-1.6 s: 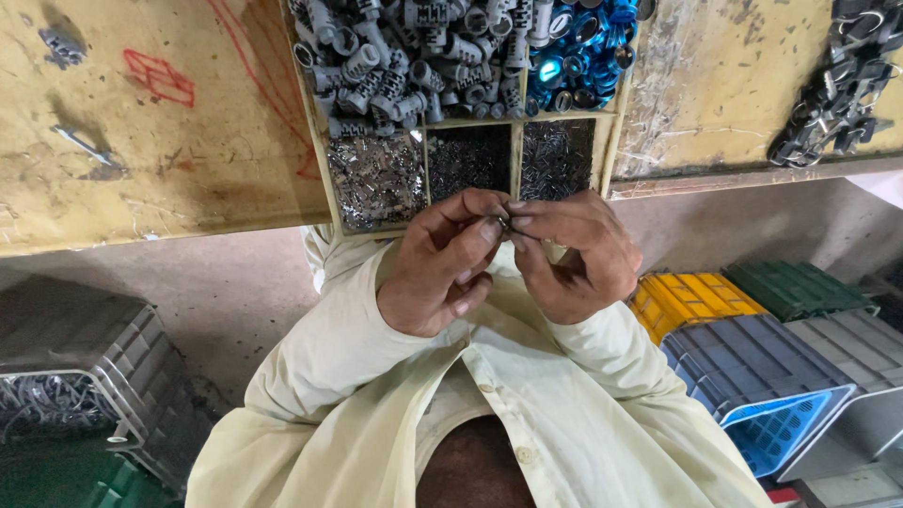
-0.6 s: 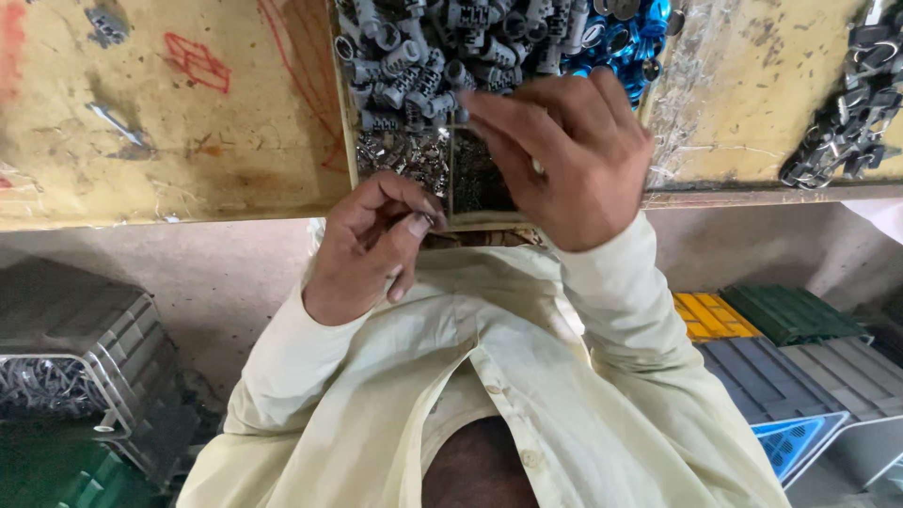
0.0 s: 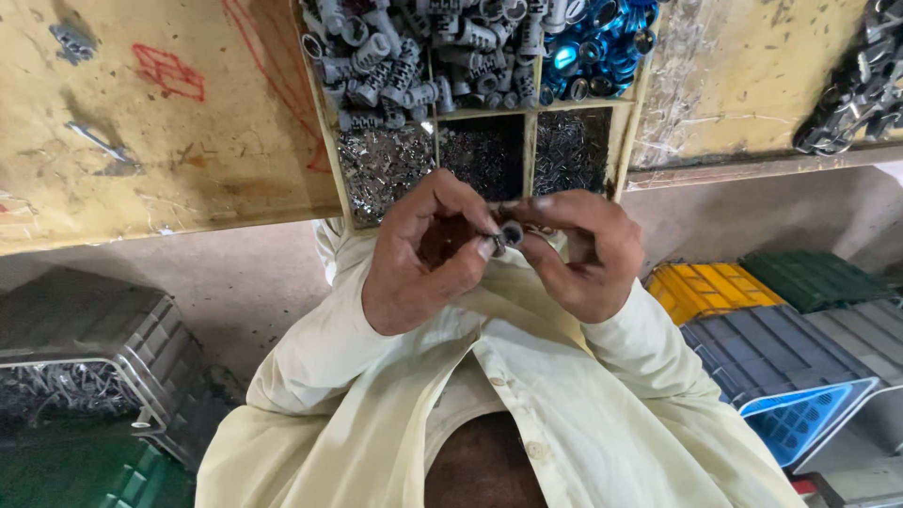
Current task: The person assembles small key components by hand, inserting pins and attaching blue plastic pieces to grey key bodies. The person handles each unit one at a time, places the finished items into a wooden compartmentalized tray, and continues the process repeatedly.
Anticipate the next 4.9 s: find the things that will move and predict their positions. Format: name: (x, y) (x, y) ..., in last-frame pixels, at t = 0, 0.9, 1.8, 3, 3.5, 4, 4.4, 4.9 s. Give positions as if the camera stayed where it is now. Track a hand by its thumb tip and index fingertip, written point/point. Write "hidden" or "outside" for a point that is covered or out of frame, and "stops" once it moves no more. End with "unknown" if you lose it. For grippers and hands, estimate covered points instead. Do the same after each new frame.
grey lock cylinder: (512, 233) (477, 215) (491, 223) (518, 257) (520, 235) (508, 225) (523, 236) (505, 231)
blue lock cap: hidden hidden hidden (539, 261) (536, 240) (526, 231) (533, 241) (512, 229)
black-headed keys on a ring: hidden hidden hidden hidden (709, 68) (753, 84) (591, 205) (527, 219)
small metal lock insert: (495, 241) (475, 222) hidden hidden hidden hidden hidden hidden
left hand: (482, 251)/(476, 228) (478, 242)/(455, 220) (486, 256)/(498, 212) (533, 280)/(551, 241) (543, 255)/(556, 221) (534, 250)/(547, 220) (533, 255)/(547, 226) (517, 246)/(528, 226)
right hand: (527, 234)/(541, 206) (505, 223)/(502, 215) (594, 96)/(608, 91) (747, 84)/(777, 57) (751, 95)/(794, 59) (778, 113)/(830, 96) (636, 230)/(655, 214) (570, 248)/(597, 236)

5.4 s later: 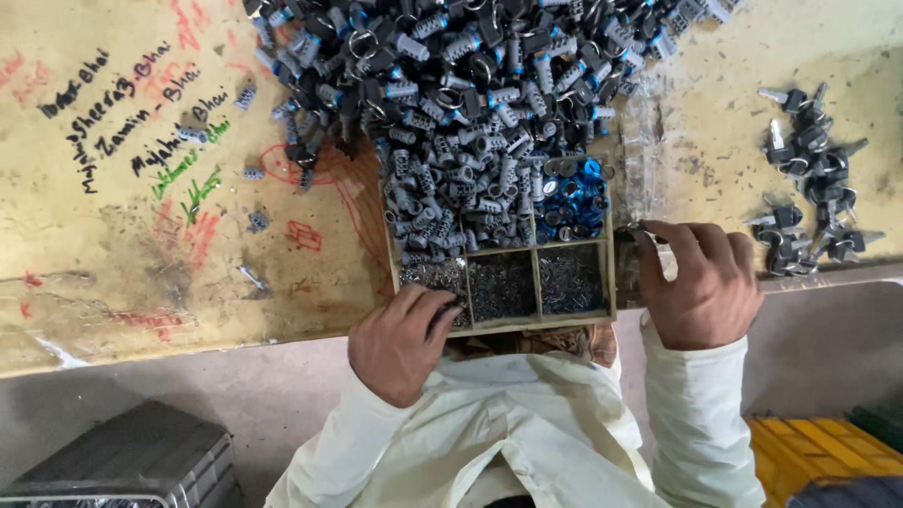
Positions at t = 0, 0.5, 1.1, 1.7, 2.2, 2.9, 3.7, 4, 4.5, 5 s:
grey lock cylinder: (568, 304) (632, 254) stops
blue lock cap: (570, 298) (630, 244) stops
black-headed keys on a ring: (642, 233) (618, 231) stops
small metal lock insert: hidden hidden hidden (493, 323) (494, 323) (490, 329) (486, 312) (496, 321) (504, 322) (518, 311)
left hand: (456, 311)/(449, 298) (441, 319)/(431, 300) (446, 321)/(447, 301) (476, 329)/(487, 315) (474, 334)/(484, 320) (476, 344)/(480, 328) (479, 330)/(473, 312) (482, 330)/(497, 322) (496, 340)/(503, 319) (505, 316)/(518, 316)
right hand: (640, 235)/(648, 227) (503, 303)/(505, 294) (498, 316)/(501, 305) (512, 323)/(509, 320) (508, 326)/(512, 321) (505, 334)/(508, 323) (505, 316)/(512, 303) (544, 291)/(548, 282) (546, 302)/(553, 289) (527, 320)/(539, 311)

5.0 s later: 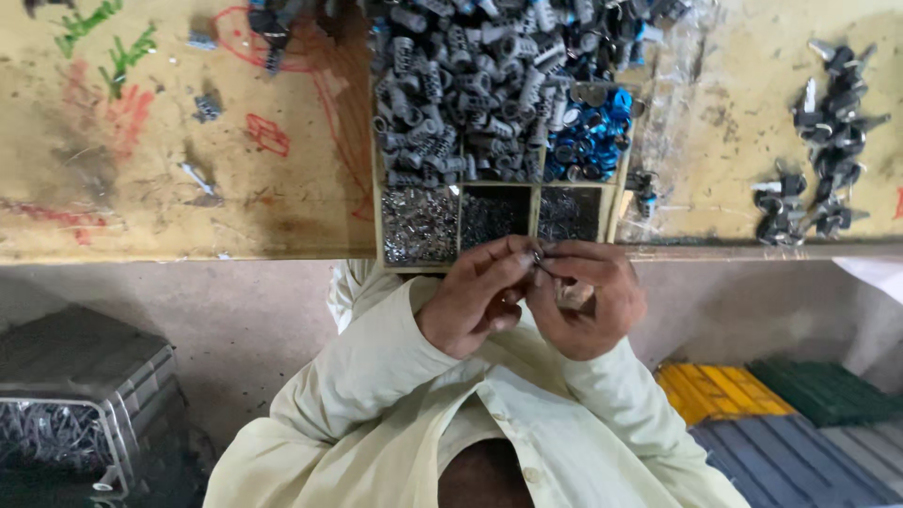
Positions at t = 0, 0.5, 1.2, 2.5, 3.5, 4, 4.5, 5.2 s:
grey lock cylinder: hidden hidden hidden hidden hidden (516, 199) (518, 252) (509, 267)
small metal lock insert: (536, 258) (525, 253) (479, 270) (471, 255) (485, 259) (489, 260) (500, 266) (498, 268)
left hand: (519, 261)/(531, 262) (513, 261)/(526, 247) (476, 281)/(481, 264) (468, 269)/(467, 250) (481, 271)/(480, 253) (483, 272)/(483, 255) (485, 274)/(491, 257) (489, 275)/(478, 263)
right hand: (546, 270)/(566, 262) (539, 266)/(554, 264) (500, 274)/(493, 272) (500, 202)/(498, 184) (499, 194)/(499, 186) (520, 205)/(513, 188) (526, 267)/(538, 248) (520, 271)/(521, 247)

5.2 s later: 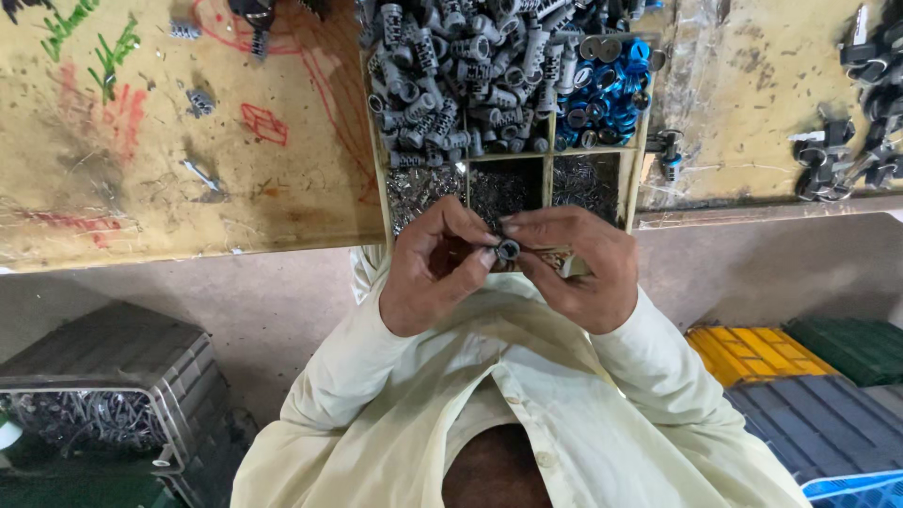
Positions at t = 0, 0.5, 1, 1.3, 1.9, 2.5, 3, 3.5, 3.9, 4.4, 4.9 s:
grey lock cylinder: (670, 172) (670, 172) (670, 172) (670, 172) (670, 172) (670, 172) (670, 172) (670, 172) (670, 172) (670, 172) (708, 255)
blue lock cap: (672, 162) (672, 162) (672, 162) (672, 162) (672, 162) (672, 162) (672, 162) (672, 162) (672, 162) (672, 162) (707, 255)
black-headed keys on a ring: (663, 144) (663, 144) (663, 144) (663, 144) (663, 144) (663, 144) (663, 144) (663, 144) (663, 144) (663, 144) (712, 237)
grey lock cylinder: (508, 250) (502, 244) (495, 251) (488, 242) (517, 287) (506, 267) (530, 258) (530, 252) (522, 250) (538, 289) (536, 268)
blue lock cap: hidden hidden hidden hidden hidden hidden hidden (545, 243) (533, 254) (550, 292) (546, 269)
left hand: (486, 259)/(474, 247) (478, 260)/(465, 249) (479, 262)/(463, 249) (486, 258)/(470, 242) (499, 297)/(525, 255) (496, 287)/(512, 259) (518, 282)/(529, 252) (519, 271)/(533, 237) (511, 269)/(515, 235) (534, 314)/(541, 279) (534, 282)/(545, 255)
right hand: (520, 253)/(520, 228) (512, 258)/(510, 225) (512, 253)/(507, 231) (515, 253)/(506, 235) (516, 294)/(534, 301) (582, 180)/(586, 171) (593, 138)/(607, 122) (559, 253)/(565, 224) (550, 255)/(554, 242) (575, 261)/(576, 240) (669, 238)/(713, 213)

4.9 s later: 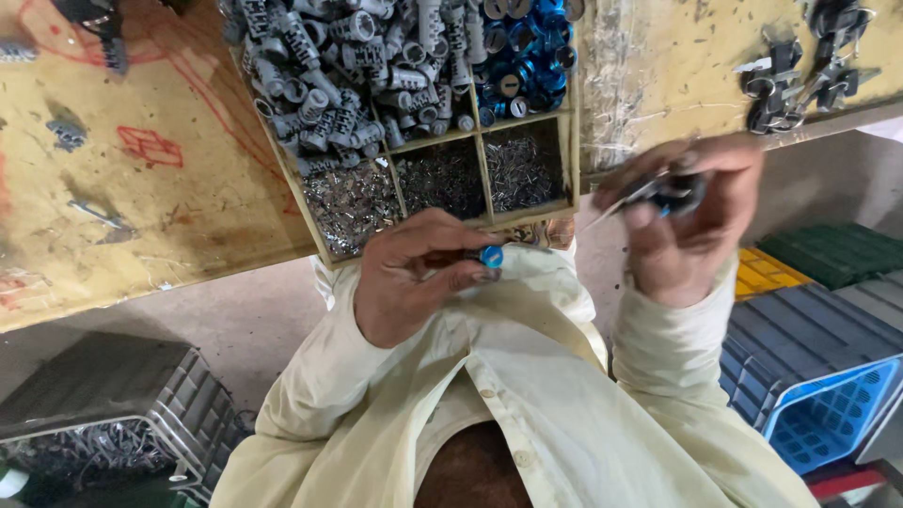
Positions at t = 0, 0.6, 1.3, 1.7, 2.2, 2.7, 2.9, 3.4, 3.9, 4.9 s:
grey lock cylinder: (666, 207) (447, 253) hidden hidden hidden hidden hidden hidden hidden hidden
blue lock cap: (663, 210) (445, 257) hidden hidden hidden hidden hidden hidden hidden hidden
black-headed keys on a ring: (666, 189) (454, 276) hidden hidden hidden hidden hidden hidden hidden hidden
grey lock cylinder: (480, 257) (444, 281) hidden hidden hidden hidden hidden hidden hidden hidden
blue lock cap: (491, 257) (453, 280) hidden hidden hidden hidden hidden hidden hidden hidden
small metal lock insert: hidden hidden hidden hidden (385, 296) (389, 339) (428, 243) (456, 241) (463, 244) (455, 253)
left hand: (480, 273)/(487, 241) (450, 306)/(444, 258) (366, 245)/(354, 232) (368, 265)/(360, 245) (374, 298)/(385, 264) (369, 324)/(387, 312) (389, 260)/(394, 244) (438, 251)/(447, 232) (442, 257)/(450, 233) (436, 261)/(441, 242)
right hand: (616, 202)/(658, 169) (492, 304)/(484, 284) (436, 224)/(434, 201) (442, 221)/(440, 204) (450, 232)/(435, 216) (457, 240)/(440, 220) (466, 234)/(456, 211) (483, 249)/(497, 178) (480, 257)/(483, 156) (474, 260)/(479, 178)

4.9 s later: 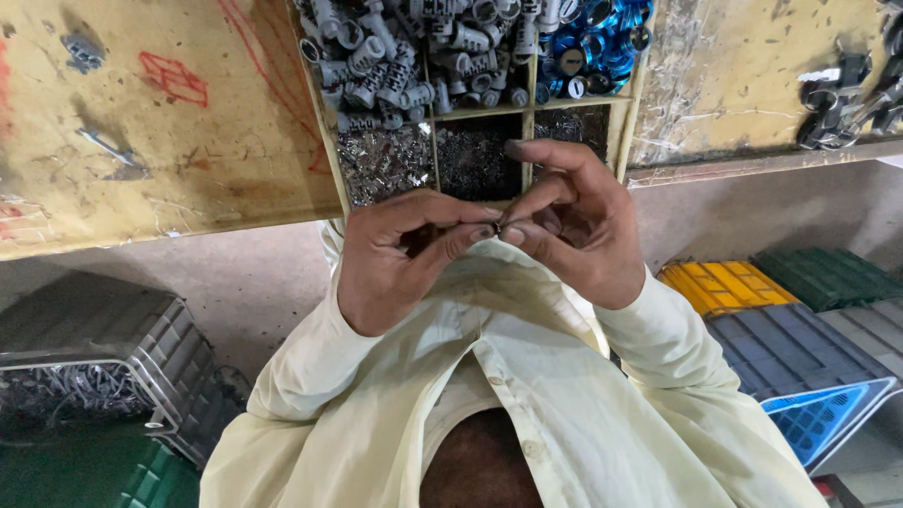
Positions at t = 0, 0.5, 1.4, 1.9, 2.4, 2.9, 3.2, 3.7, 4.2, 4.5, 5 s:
grey lock cylinder: hidden hidden hidden hidden hidden hidden hidden hidden (546, 112) (536, 143) (517, 238)
small metal lock insert: (497, 227) (494, 240) (532, 215) (530, 209) (528, 219) (532, 241) (530, 235) (578, 210) (489, 223) (491, 225) (500, 239)
left hand: (478, 233)/(485, 213) (481, 250)/(487, 229) (521, 227)/(527, 211) (510, 214)/(534, 208) (514, 226)/(521, 212) (512, 245)/(521, 234) (518, 242)/(518, 228) (570, 230)/(567, 203) (480, 232)/(478, 212) (475, 235)/(476, 216) (489, 252)/(476, 235)
right hand: (514, 237)/(531, 150) (561, 168)/(573, 160) (577, 202)/(592, 187) (542, 215)/(570, 209) (539, 229)/(546, 221) (537, 248)/(545, 234) (536, 240)/(555, 226) (576, 219)/(594, 213) (534, 122)/(553, 90) (541, 162)/(556, 134) (525, 234)/(538, 218)

